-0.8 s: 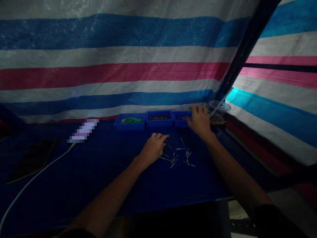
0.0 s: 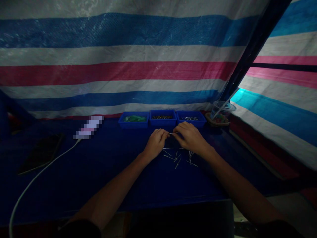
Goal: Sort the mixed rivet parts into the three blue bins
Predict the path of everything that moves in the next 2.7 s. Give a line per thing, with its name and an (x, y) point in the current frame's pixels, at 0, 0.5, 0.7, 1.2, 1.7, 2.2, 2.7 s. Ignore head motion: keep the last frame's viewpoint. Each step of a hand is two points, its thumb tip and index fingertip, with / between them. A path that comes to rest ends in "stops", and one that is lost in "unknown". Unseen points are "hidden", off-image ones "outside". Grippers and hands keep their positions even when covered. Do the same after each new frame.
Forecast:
silver blind rivet: (168, 149) (171, 150) (171, 146) (180, 120) hidden hidden hidden
silver blind rivet: hidden hidden hidden (165, 154) (166, 141) (191, 104) hidden
left hand: (167, 132)/(169, 138) (170, 151)/(169, 151) (169, 146)/(170, 147) (168, 131)/(169, 134) (164, 141)/(163, 144) (170, 145)/(178, 144) (174, 157)/(173, 154)
right hand: (173, 134)/(174, 135) (194, 118)/(198, 114) (178, 131)/(178, 127) (186, 121)/(185, 122) (175, 133)/(175, 127) (195, 111)/(195, 108) (178, 137)/(174, 130)

